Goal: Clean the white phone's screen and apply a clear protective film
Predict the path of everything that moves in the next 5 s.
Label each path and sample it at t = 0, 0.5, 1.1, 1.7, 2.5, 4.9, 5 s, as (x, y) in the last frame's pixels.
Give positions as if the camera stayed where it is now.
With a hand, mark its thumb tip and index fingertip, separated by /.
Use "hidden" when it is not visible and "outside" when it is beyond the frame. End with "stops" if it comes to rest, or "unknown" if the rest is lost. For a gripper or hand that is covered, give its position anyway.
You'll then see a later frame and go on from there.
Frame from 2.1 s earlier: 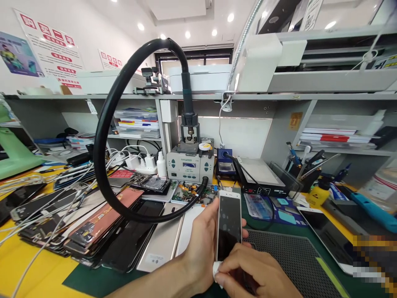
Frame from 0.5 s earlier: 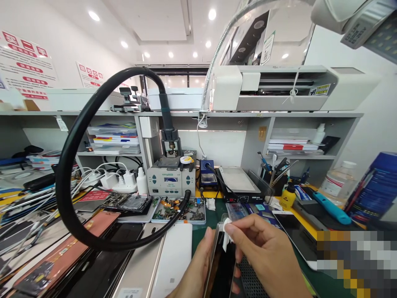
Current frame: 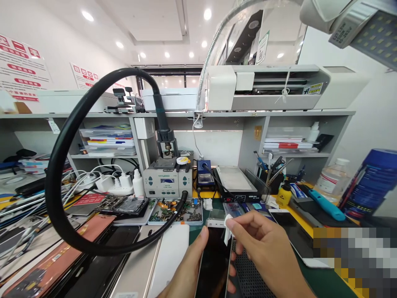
white smartphone: (215, 265) (212, 264) (209, 259) (197, 241) (192, 237) (202, 262) (204, 264)
small white cleaning wipe: (228, 228) (230, 230) (226, 236) (214, 279) (212, 259) hidden hidden
left hand: (203, 223)/(236, 259) (197, 217)/(237, 261) (202, 214)/(225, 224) (185, 204)/(211, 216) (179, 203)/(206, 219) (203, 228)/(213, 223) (205, 231)/(217, 223)
right hand: (227, 218)/(233, 232) (229, 215)/(236, 231) (225, 224)/(235, 236) (208, 273)/(224, 268) (220, 264)/(215, 270) unknown

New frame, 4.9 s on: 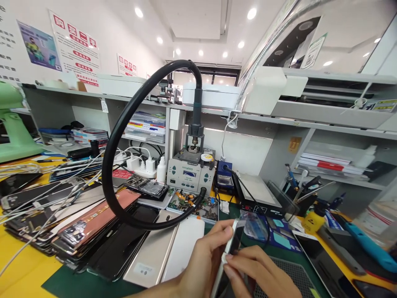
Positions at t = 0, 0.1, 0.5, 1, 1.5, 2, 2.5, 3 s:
white smartphone: (227, 262) (228, 264) (235, 268) (242, 271) (241, 273) (240, 267) (238, 260) (233, 255)
small white cleaning wipe: hidden hidden hidden (259, 229) (260, 230) (263, 228) (265, 230) (257, 248)
left hand: (232, 229)/(241, 227) (234, 233)/(244, 228) (241, 239)/(251, 236) (248, 245)/(255, 240) (252, 245)/(257, 243) (245, 238)/(252, 239) (227, 222)/(258, 264) (223, 213)/(255, 245)

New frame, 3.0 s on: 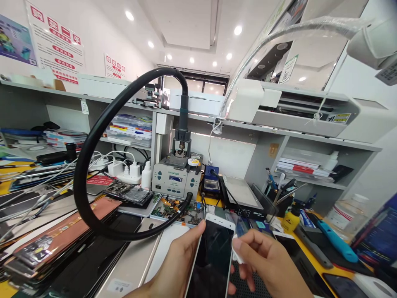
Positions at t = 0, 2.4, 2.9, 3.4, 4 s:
white smartphone: (213, 260) (209, 257) (216, 262) (215, 286) (227, 285)
small white cleaning wipe: (236, 251) hidden hidden hidden (243, 239)
left hand: (205, 217)/(234, 248) (201, 223)/(224, 248) (204, 216)/(233, 243) (219, 231)/(240, 260) (226, 242)/(240, 275)

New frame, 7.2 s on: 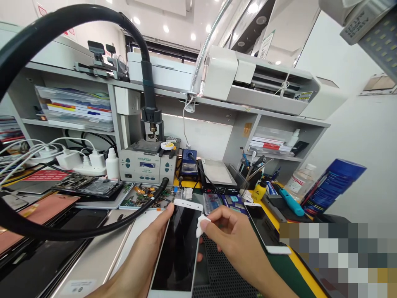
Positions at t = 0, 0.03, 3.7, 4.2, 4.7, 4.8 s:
white smartphone: (178, 248) (179, 249) (181, 268) (197, 256) (199, 251) (199, 251)
small white cleaning wipe: (202, 225) (202, 226) hidden hidden (212, 222) (213, 222)
left hand: (178, 206)/(194, 219) (178, 206)/(195, 220) (184, 217)/(213, 219) (197, 228)/(217, 223) stops

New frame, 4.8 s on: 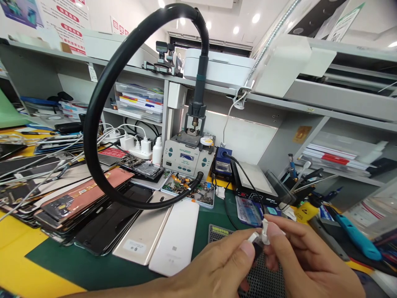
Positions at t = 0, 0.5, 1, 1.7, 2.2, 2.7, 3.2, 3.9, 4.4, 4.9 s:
white smartphone: (251, 258) (250, 257) (247, 257) (246, 257) (246, 256) (244, 255) (243, 257) (241, 256) (236, 256) (228, 247)
small white cleaning wipe: (265, 232) (264, 232) (263, 230) (264, 229) (265, 229) (266, 227) (267, 227) (267, 224) (263, 225) (255, 234)
left hand: (257, 237)/(267, 235) (255, 235)/(259, 231) (248, 231)/(252, 231) (248, 229)/(252, 229) (246, 230)/(252, 227) (246, 226)/(255, 224) (248, 228)/(258, 225) (243, 225)/(254, 223) (234, 216)/(242, 216) (227, 203)/(234, 209)
right hand: (266, 228)/(263, 221) (266, 228)/(262, 224) (263, 226)/(260, 222) (266, 224)/(263, 223) (265, 222)/(262, 224) (267, 223)/(264, 222) (268, 218)/(266, 221) (268, 216)/(261, 222) (263, 215)/(257, 228) (257, 219)/(250, 236)

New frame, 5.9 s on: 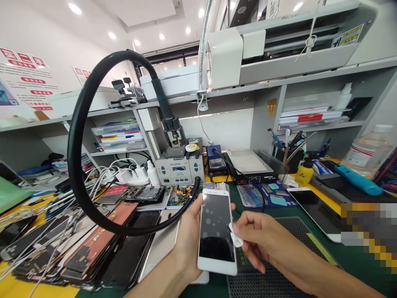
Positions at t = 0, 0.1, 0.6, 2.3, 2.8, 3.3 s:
white smartphone: (216, 228) (213, 224) (206, 216) (214, 227) (223, 230) (228, 234)
small white cleaning wipe: (236, 235) (232, 244) (226, 255) hidden hidden (216, 230)
left hand: (206, 194)/(232, 204) (203, 191)/(229, 201) (194, 188)/(219, 193) (200, 192)/(231, 203) (200, 195)/(237, 211) (207, 199)/(232, 201)
right hand: (230, 223)/(241, 236) (226, 232)/(238, 242) (221, 245)/(233, 253) unknown

